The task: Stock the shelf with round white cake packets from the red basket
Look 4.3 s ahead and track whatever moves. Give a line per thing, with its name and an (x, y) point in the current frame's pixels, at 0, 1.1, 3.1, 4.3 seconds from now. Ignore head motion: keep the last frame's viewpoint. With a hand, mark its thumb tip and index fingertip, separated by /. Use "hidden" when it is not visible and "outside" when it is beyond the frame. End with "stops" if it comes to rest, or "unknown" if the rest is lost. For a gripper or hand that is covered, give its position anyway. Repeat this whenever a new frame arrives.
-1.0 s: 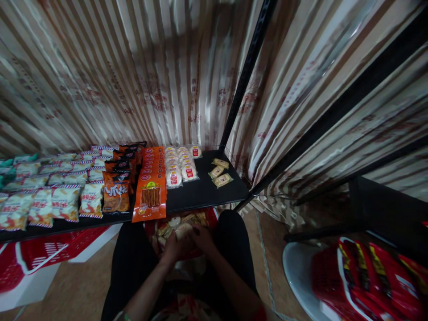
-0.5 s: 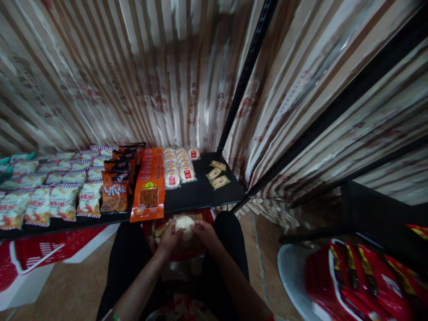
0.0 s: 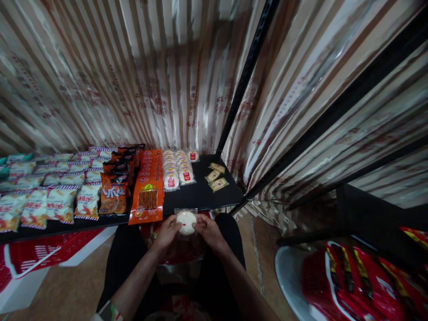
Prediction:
round white cake packet with red label: (186, 222) (191, 213) (203, 172) (198, 158)
right hand: (191, 223)/(190, 221) (205, 218)/(198, 213) (208, 172)/(207, 171) (204, 160)/(202, 158)

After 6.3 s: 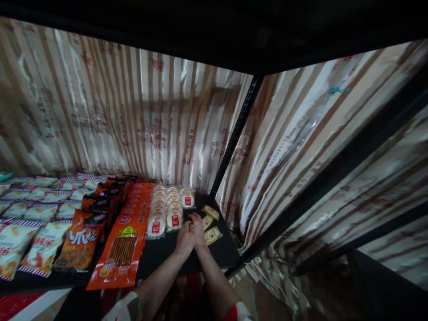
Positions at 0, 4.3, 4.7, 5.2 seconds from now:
round white cake packet with red label: hidden (147, 314) outside (163, 313)
left hand: (191, 227)/(194, 222) (138, 319)/(141, 301) outside/(152, 304) (156, 309)/(163, 294)
right hand: (192, 225)/(188, 216) outside outside (175, 310)/(173, 304)

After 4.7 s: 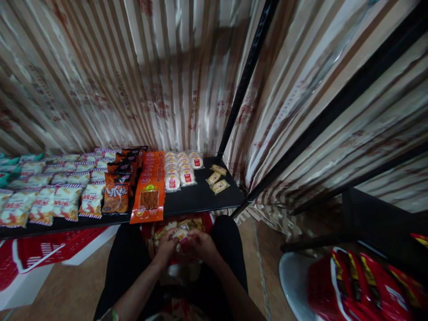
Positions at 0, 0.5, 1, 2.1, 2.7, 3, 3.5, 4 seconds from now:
round white cake packet with red label: (182, 239) (189, 233) (195, 214) (200, 180) (204, 166) (201, 165) stops
left hand: (177, 240)/(180, 231) (183, 231)/(187, 223) (187, 210)/(185, 203) (193, 185)/(195, 180) (198, 175)/(200, 170) (196, 177)/(199, 171) (195, 180)/(197, 173) (196, 177)/(198, 167)
right hand: (190, 238)/(187, 239) (197, 230)/(195, 229) (201, 213)/(199, 212) (206, 182)/(204, 180) (210, 168)/(209, 167) (209, 166)/(208, 166) (206, 165)/(206, 166) (203, 164)/(206, 160)

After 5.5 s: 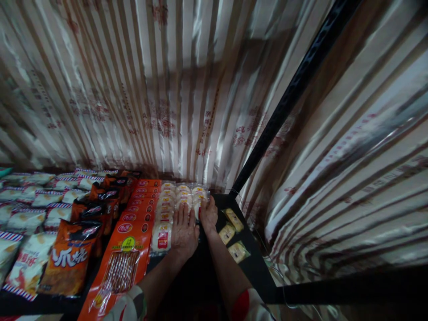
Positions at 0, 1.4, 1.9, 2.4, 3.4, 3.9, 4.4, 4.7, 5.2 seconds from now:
left hand: (196, 226)/(194, 210) (153, 254)/(152, 239) (153, 254)/(149, 235) (151, 253)/(147, 233) (150, 254)/(147, 233) (153, 255)/(150, 234) (148, 254)/(147, 234) (143, 253)/(145, 234) (143, 254)/(144, 234)
right hand: (205, 200)/(211, 197) (136, 219)/(141, 206) (123, 216)/(126, 202) (122, 216)/(121, 202) (135, 214)/(142, 203) (134, 215)/(143, 203) (133, 214)/(142, 203) stops

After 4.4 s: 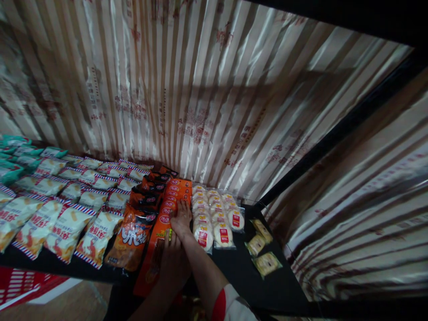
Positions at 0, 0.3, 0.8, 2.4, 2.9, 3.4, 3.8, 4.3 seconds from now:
left hand: (192, 249)/(190, 232) (189, 248)/(189, 231) (188, 249)/(188, 231) (175, 216)/(176, 207) unknown
right hand: (173, 211)/(178, 201) (173, 210)/(178, 201) (171, 209)/(177, 200) (175, 205)/(180, 195) (176, 205)/(178, 195) (177, 205)/(179, 195) (174, 203)/(180, 194) (184, 230)/(185, 217)

